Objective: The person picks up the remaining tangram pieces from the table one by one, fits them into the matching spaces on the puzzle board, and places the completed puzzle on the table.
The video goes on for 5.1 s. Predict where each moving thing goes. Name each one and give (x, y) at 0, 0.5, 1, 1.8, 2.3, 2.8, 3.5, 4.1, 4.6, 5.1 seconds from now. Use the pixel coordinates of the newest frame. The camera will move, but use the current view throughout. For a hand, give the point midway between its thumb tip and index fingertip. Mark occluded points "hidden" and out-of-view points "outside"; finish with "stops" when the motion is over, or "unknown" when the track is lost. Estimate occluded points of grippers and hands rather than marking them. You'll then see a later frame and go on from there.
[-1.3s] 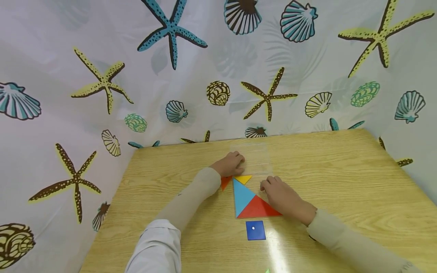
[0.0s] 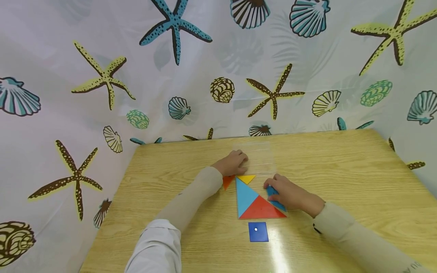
dark blue square tangram piece: (258, 232) (258, 232) (258, 232) (258, 232) (258, 232) (257, 233) (259, 235) (260, 239) (265, 242) (267, 211)
right hand: (265, 191) (268, 191) (268, 192) (259, 214) (258, 228) (257, 229) (261, 231) (259, 236) (262, 236) (266, 210)

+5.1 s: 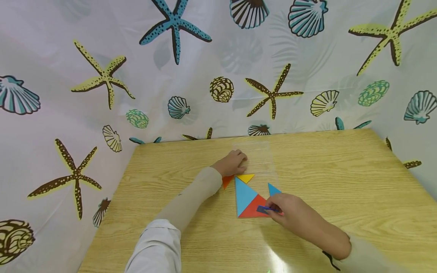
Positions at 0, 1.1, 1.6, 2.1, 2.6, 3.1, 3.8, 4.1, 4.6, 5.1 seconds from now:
dark blue square tangram piece: (266, 209) (263, 186) (253, 183) (252, 183) (252, 183) (256, 185) stops
right hand: (265, 209) (266, 186) (256, 184) (255, 184) (253, 189) (259, 184) (261, 181) (261, 181) (260, 185) (259, 208)

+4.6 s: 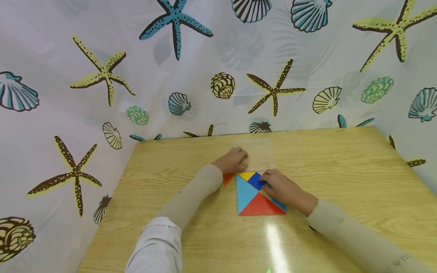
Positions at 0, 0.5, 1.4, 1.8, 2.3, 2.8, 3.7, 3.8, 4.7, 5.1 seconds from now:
small green triangle tangram piece: (269, 270) (269, 270) (268, 272) outside hidden hidden (268, 223) (270, 213) (264, 190) (263, 188)
right hand: (259, 182) (258, 205) (260, 268) (260, 272) outside outside (271, 220) (273, 210) (268, 192) (265, 191)

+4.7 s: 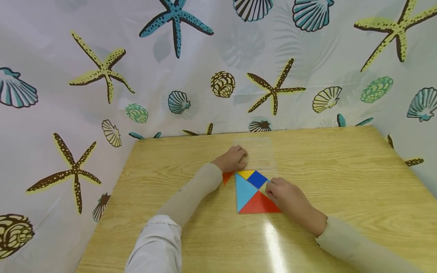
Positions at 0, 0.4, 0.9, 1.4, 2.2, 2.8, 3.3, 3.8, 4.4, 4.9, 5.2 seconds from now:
right hand: (268, 191) (265, 190) (263, 192) (265, 192) (261, 191) (263, 191) (265, 190) (253, 188) (242, 191) (228, 183) (225, 178)

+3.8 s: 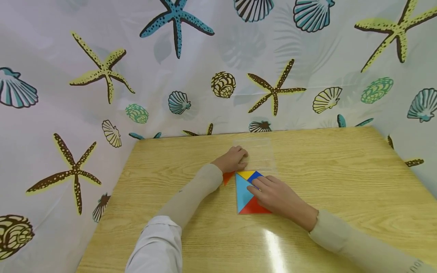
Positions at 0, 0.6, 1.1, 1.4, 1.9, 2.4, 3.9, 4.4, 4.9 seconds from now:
orange triangle tangram piece: (227, 177) (227, 177) (226, 177) (225, 180) (222, 189) (220, 201) (237, 228) (252, 206) (268, 178)
right hand: (253, 188) (242, 191) (228, 183) (225, 178) (223, 187) (221, 199) (233, 220) (251, 199) (268, 173)

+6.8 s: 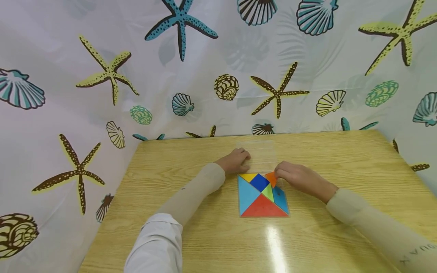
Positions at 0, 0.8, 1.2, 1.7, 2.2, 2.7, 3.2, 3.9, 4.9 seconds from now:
right hand: (276, 175) (281, 177) (271, 176) (266, 180) (267, 178) (267, 177) (270, 178) stops

